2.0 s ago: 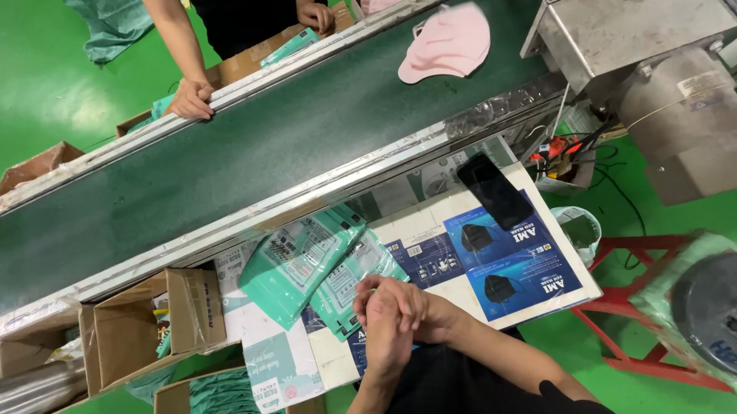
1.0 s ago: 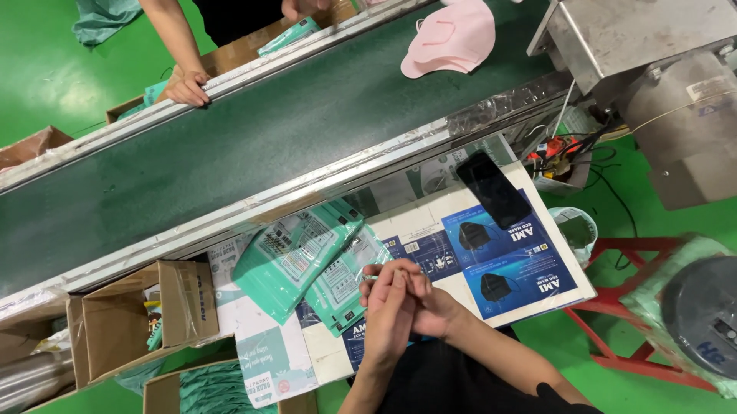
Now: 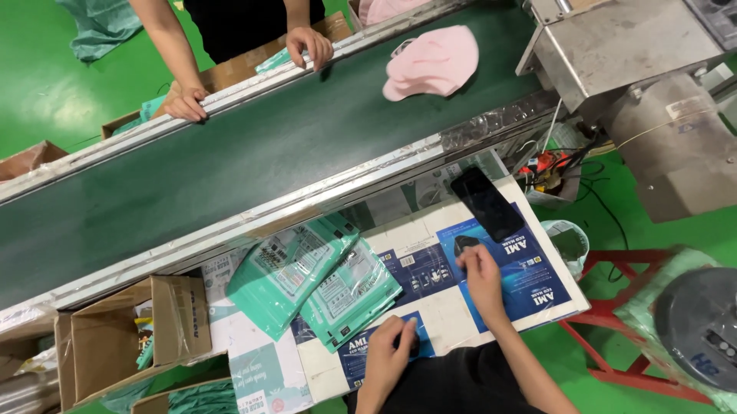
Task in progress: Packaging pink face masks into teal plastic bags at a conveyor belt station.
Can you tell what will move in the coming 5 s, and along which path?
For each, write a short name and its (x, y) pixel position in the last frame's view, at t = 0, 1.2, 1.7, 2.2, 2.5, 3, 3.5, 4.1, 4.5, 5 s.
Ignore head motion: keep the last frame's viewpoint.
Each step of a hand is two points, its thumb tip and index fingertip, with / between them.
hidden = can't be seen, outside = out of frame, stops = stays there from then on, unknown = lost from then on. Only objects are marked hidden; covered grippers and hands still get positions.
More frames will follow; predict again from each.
left hand: (415, 323)/(408, 339) (497, 329)/(499, 357) (493, 326)/(497, 358) (494, 332)/(500, 361) (495, 331)/(500, 360) (486, 335)/(495, 352) (464, 312)/(476, 322) (455, 301)/(470, 310) stops
right hand: (468, 250)/(466, 263) (442, 229)/(443, 220) (456, 226)/(453, 215) (440, 234)/(441, 224) (443, 232)/(441, 222) (450, 234)/(444, 226) (457, 232)/(456, 217) (447, 234)/(447, 222) (446, 232)/(440, 225) (440, 235)/(439, 227)

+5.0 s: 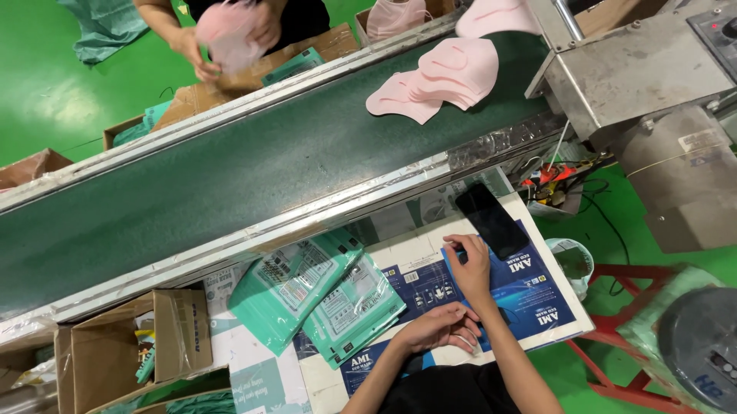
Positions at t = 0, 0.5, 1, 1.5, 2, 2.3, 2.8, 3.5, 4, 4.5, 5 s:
stack of pink face masks: (435, 80) (435, 80) (435, 80) (311, 103) (388, 206) (428, 295) (442, 319) (440, 294) (466, 288) (418, 379) (452, 336)
teal plastic bag: (354, 308) (354, 308) (354, 308) (354, 308) (354, 308) (354, 308) (354, 308) (354, 308) (354, 308) (361, 309) (355, 286)
left hand: (460, 309)/(475, 319) (461, 310)/(475, 318) (340, 229)/(347, 223) (295, 116)/(272, 116) (388, 244)/(372, 213) (431, 310)/(407, 275) (445, 336)/(421, 289) (442, 326)/(433, 297) (361, 360)/(365, 328) (377, 337)/(374, 320) (375, 331)/(379, 305)
right hand: (447, 246)/(447, 238) (450, 241)/(446, 235) (431, 220)/(423, 209) (339, 136)/(344, 105) (410, 237)/(431, 160) (443, 305)/(451, 267) (451, 332)/(452, 290) (461, 318)/(465, 280) (467, 297)/(471, 276) (443, 391)/(409, 364) (460, 352)/(455, 313)

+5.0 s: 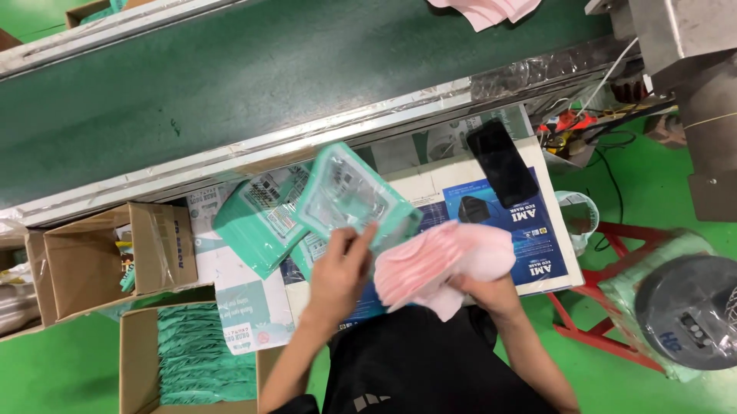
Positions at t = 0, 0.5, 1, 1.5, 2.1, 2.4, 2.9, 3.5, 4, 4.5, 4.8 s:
stack of pink face masks: (443, 265) (432, 241) (398, 245) (405, 236) hidden hidden hidden hidden hidden (412, 352) (431, 312)
teal plastic bag: (351, 201) (387, 232) (391, 236) (429, 249) hidden hidden hidden hidden (495, 389) (419, 355) (432, 297)
left hand: (365, 253)/(372, 227) (415, 258)/(412, 235) (428, 271)/(432, 251) (424, 272)/(426, 255) (416, 275)/(417, 262) (409, 279)/(412, 269) (406, 285)/(412, 275) (388, 286)/(393, 277) (359, 279)/(362, 271) (331, 272)/(328, 269) (382, 272)/(378, 255)
right hand: (451, 280)/(451, 242) (445, 237)/(444, 218) (421, 247)/(419, 226) (425, 252)/(423, 235) (443, 271)/(439, 258) (436, 276)/(431, 262) (434, 281)/(428, 270) (433, 274)/(429, 265) (438, 263)/(433, 252) (445, 261)/(460, 230) (465, 237)/(492, 199)

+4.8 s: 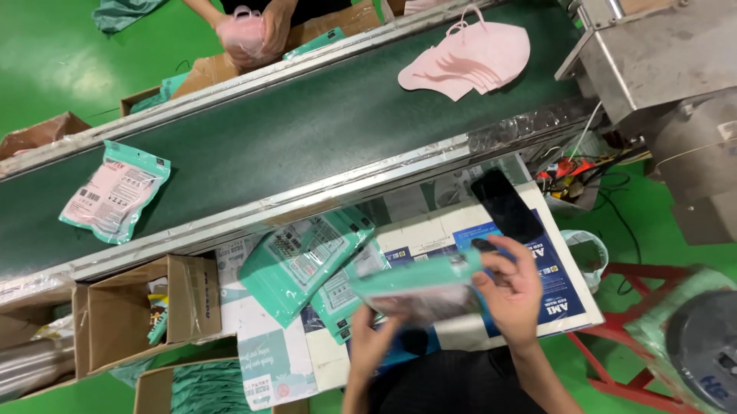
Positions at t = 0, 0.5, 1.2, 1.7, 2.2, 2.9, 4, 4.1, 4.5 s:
stack of pink face masks: (420, 302) (167, 181) stops
teal plastic bag: (419, 289) (170, 185) stops
stack of pink face masks: (468, 58) (468, 58) (468, 58) (326, 87) (405, 238) (431, 279) (489, 246) (492, 249) (410, 348)
teal plastic bag: (343, 293) (343, 293) (343, 293) (343, 293) (343, 293) (343, 293) (343, 293) (343, 293) (352, 272)
left hand: (399, 314)/(394, 299) (368, 236)/(367, 222) (382, 255)/(374, 237) (325, 88)/(303, 81) (413, 255)/(403, 230) (435, 298)/(411, 246) (374, 304)/(370, 288) (359, 319)/(358, 299) (360, 316)/(366, 295)
right hand: (473, 276)/(494, 239) (461, 270)/(459, 260) (430, 235)/(427, 224) (353, 131)/(354, 95) (440, 245)/(438, 198) (438, 300)/(444, 253) (480, 263)/(492, 243) (491, 264)/(503, 243) (430, 353)/(407, 329)

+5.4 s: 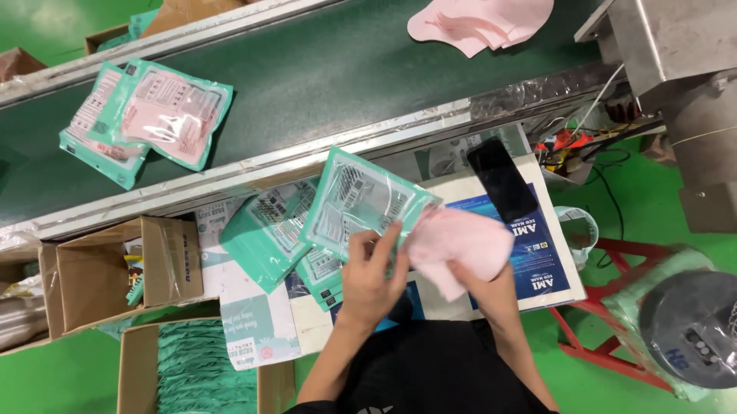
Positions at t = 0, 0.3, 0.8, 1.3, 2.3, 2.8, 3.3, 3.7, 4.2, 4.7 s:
stack of pink face masks: (458, 247) (447, 241) (399, 240) hidden hidden hidden hidden (400, 290) (402, 251) (226, 57)
teal plastic bag: (366, 207) (386, 223) (402, 235) (489, 312) (504, 340) (475, 331) (446, 305) (407, 287) (410, 249) (224, 59)
left hand: (402, 251)/(397, 224) (425, 258)/(422, 237) (431, 279)/(442, 260) (432, 280)/(429, 255) (414, 287)/(420, 279) (410, 285)/(418, 276) (385, 283)/(394, 276) (340, 257)/(341, 250) (370, 252)/(363, 232) (357, 198)/(358, 181)
right hand: (452, 265)/(459, 239) (450, 248)/(455, 228) (428, 253)/(422, 236) (430, 280)/(425, 266) (452, 279)/(442, 265) (442, 283)/(435, 269) (449, 264)/(443, 253) (442, 261)/(447, 228) (498, 238)/(494, 206) (453, 223)/(448, 216)

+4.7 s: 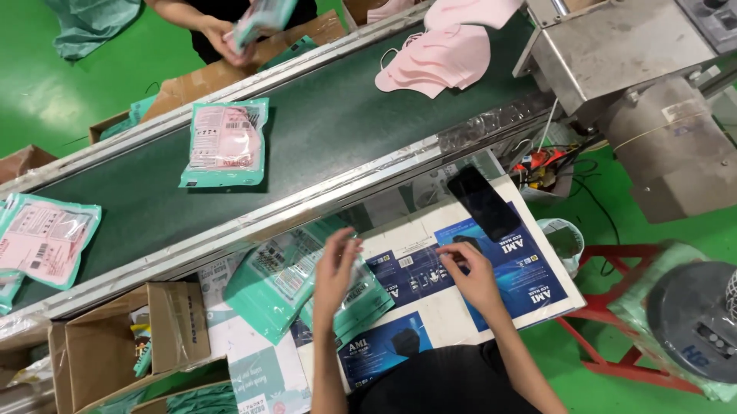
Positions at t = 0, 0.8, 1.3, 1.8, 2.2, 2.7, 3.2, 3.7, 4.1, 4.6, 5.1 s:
stack of pink face masks: (435, 61) (435, 61) (435, 61) (435, 61) (435, 61) (291, 101) (392, 215) (411, 269) (412, 267) (420, 248) (460, 239)
left hand: (351, 244)/(350, 228) (392, 269)/(394, 259) (393, 269)/(394, 258) (395, 270)/(396, 259) (337, 241)/(337, 235) (280, 107)/(256, 118) (392, 249)/(371, 212) (423, 289)/(382, 246) (421, 284)/(386, 240) (410, 278)/(403, 244) (369, 312)/(363, 294)
right hand: (444, 257)/(438, 251) (448, 248)/(448, 241) (451, 248)/(455, 232) (455, 247)/(448, 234) (421, 239)/(420, 222) (324, 150)/(317, 120) (405, 236)/(425, 162) (422, 286)/(425, 230) (420, 286)/(423, 240) (426, 270)/(431, 235) (459, 254)/(468, 233)

